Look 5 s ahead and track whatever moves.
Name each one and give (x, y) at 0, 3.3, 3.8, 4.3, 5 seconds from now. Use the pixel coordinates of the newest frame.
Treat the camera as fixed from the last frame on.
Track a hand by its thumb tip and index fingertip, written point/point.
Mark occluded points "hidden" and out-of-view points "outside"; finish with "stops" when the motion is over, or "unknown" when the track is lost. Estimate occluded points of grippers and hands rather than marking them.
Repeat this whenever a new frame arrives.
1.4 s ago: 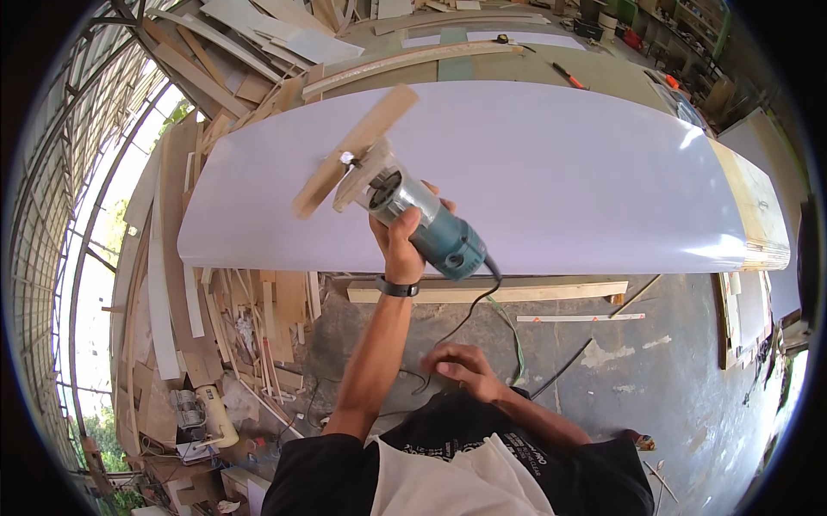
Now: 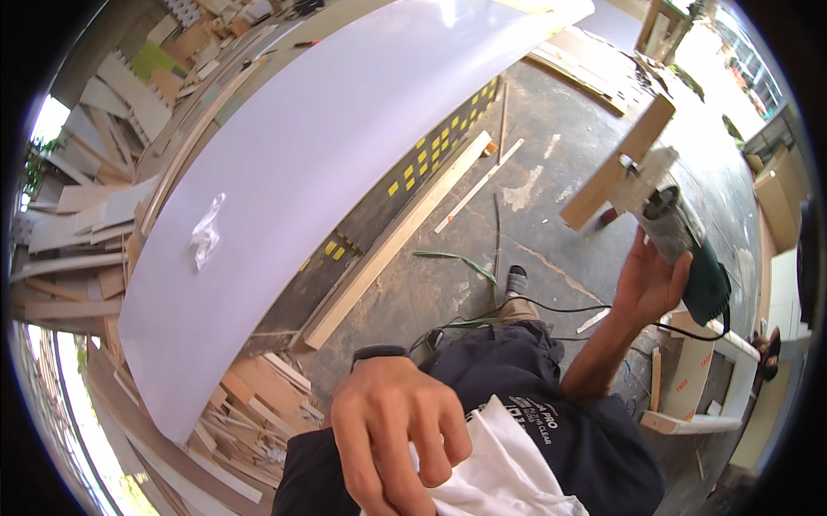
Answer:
teal corded trim router: (681, 245) hidden outside outside outside
left hand: (391, 508)/(396, 498) outside (542, 72)/(538, 75) (520, 37)/(514, 37) outside

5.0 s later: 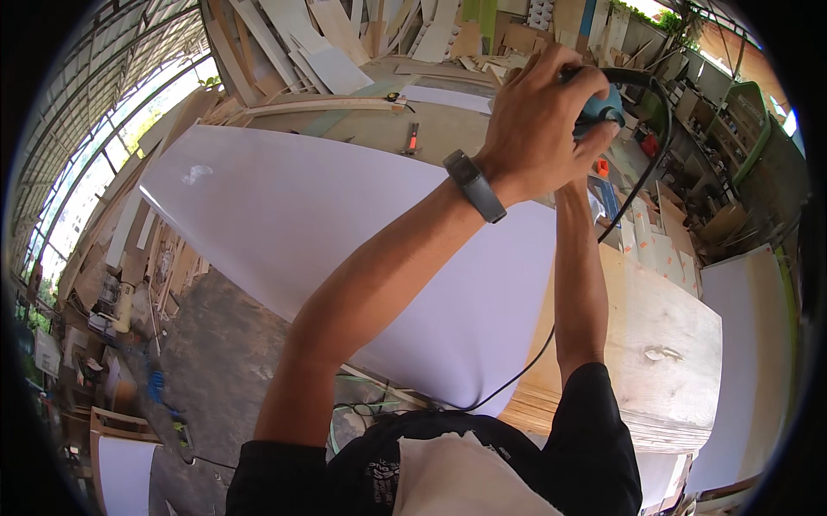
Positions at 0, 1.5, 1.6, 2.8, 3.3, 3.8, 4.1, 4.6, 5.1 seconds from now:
teal corded trim router: (594, 108) (604, 176) (601, 178) (578, 195) stops
left hand: (606, 132)/(595, 93) (365, 345)/(363, 341) (366, 339)/(363, 335) (372, 328)/(367, 327) (371, 327)/(366, 325) (369, 326)/(366, 324) (356, 324)/(352, 324) (346, 317)/(334, 313) (339, 315)/(323, 308)
right hand: (531, 107)/(556, 90) (592, 196)/(596, 183) (589, 198)/(592, 185) (578, 211)/(574, 192) (577, 212)/(574, 193) (571, 210)/(573, 205) (565, 201)/(571, 196) stops

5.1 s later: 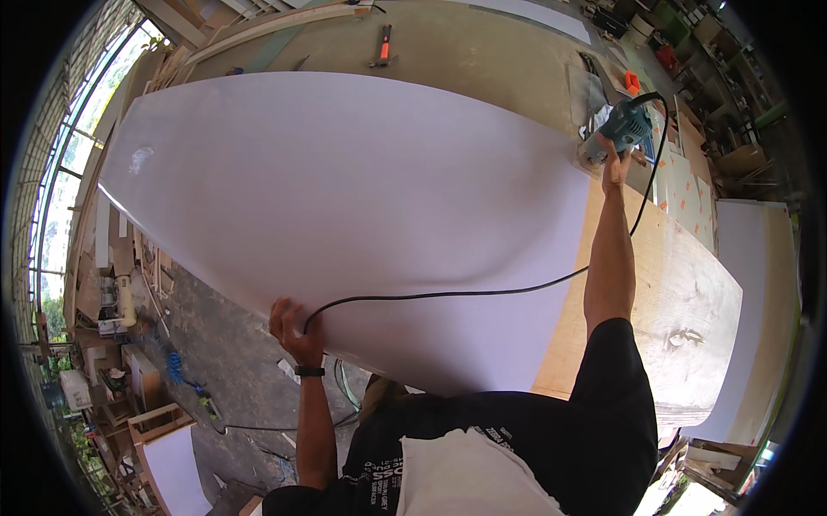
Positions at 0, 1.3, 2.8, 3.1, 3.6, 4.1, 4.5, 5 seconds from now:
teal corded trim router: (619, 130) (574, 105) (461, 60) (439, 54) (408, 45) (380, 41) (366, 38) (355, 40)
left hand: (319, 310)/(299, 306) (282, 297)/(253, 277) (182, 222)/(164, 231) (181, 222)/(163, 230) (181, 219)/(162, 228) (182, 219)/(162, 228) (184, 220)/(164, 230) (176, 223)/(165, 224)
right hand: (602, 136)/(610, 128) (554, 111)/(568, 106) (436, 70)/(463, 65) (414, 64)/(442, 58) (382, 57)/(411, 49) (353, 54)/(386, 48) (344, 51)/(371, 46) (338, 50)/(359, 44)

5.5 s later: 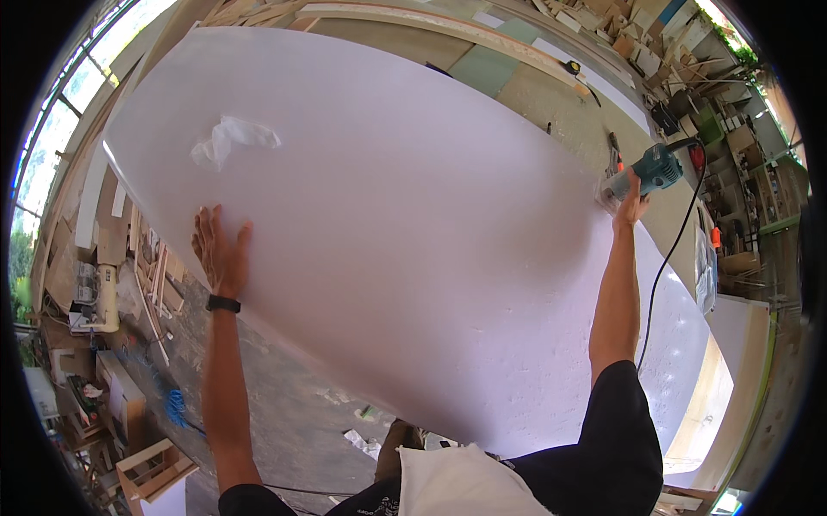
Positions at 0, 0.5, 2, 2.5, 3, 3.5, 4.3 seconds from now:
teal corded trim router: (645, 174) (631, 158) (539, 86) (507, 69) (471, 51) (427, 32) (370, 16)
left hand: (246, 225)/(216, 204) (249, 233)/(218, 207) (258, 244)/(224, 215) (243, 244)/(217, 214) (151, 168)/(145, 155) (156, 164)/(147, 148) (158, 165)/(148, 149)
right hand: (632, 171)/(638, 169) (612, 155)/(624, 154) (510, 85)/(544, 96) (476, 66)/(513, 79) (440, 50)/(480, 61) (397, 37)/(435, 43) (342, 22)/(381, 24)

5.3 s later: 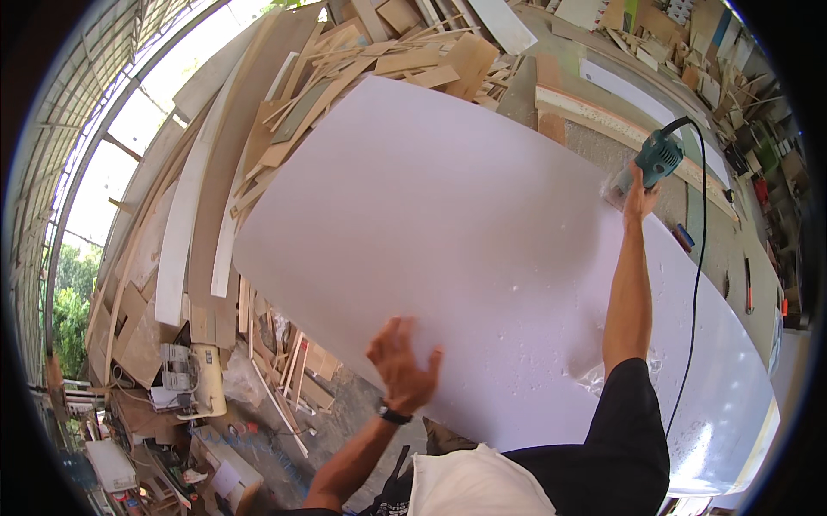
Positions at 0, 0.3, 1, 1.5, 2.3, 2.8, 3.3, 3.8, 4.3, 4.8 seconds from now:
teal corded trim router: (651, 161) (643, 156) (616, 140) (584, 119) (538, 92) (508, 79) (486, 69) (461, 60) (445, 55) (428, 52)
left hand: (431, 343)/(402, 316) (277, 238)/(257, 227) (261, 217)/(253, 225) (265, 217)/(256, 224) (271, 223)/(261, 225) (273, 224)/(263, 226) (275, 225)/(265, 225) stops
right hand: (631, 162)/(646, 164) (623, 159)/(639, 159) (593, 141)/(614, 142) (557, 121)/(583, 125) (511, 96)/(538, 99) (481, 85)/(510, 89) (457, 76)/(490, 78) (434, 67)/(464, 69) (417, 63)/(450, 67) (403, 60)/(434, 62)

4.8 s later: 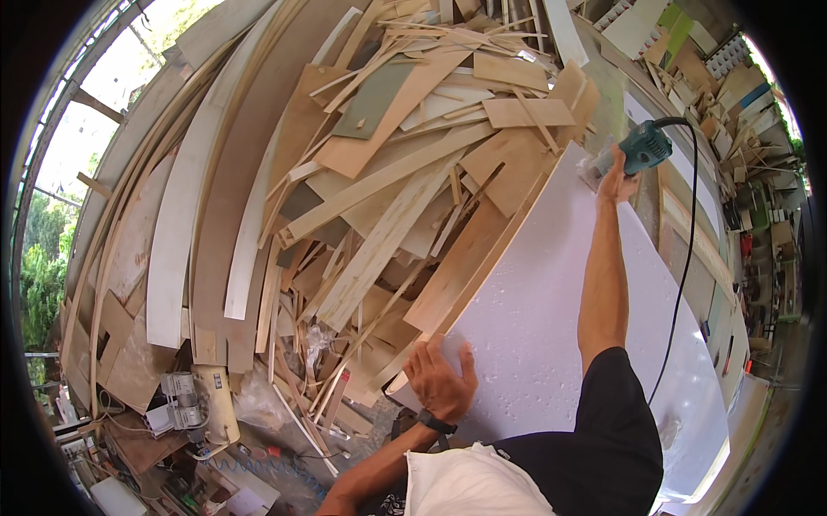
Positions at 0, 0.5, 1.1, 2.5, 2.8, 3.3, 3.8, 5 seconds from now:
teal corded trim router: (636, 151) (628, 141) (617, 128) (604, 117) (600, 113) (594, 99) (608, 57) (381, 206)
left hand: (466, 347)/(440, 338) (466, 349)/(441, 337) (467, 348)/(442, 338) (468, 346)/(442, 337) (468, 346)/(442, 337) (468, 344)/(441, 336) (465, 340)/(438, 331) (407, 169)/(415, 166)
right hand: (612, 146)/(626, 155) (604, 135)/(620, 150) (590, 123)/(607, 141) (576, 110)/(597, 134) (573, 108)/(594, 132) (571, 86)/(582, 86) (572, 38)/(579, 36) (204, 302)/(308, 181)

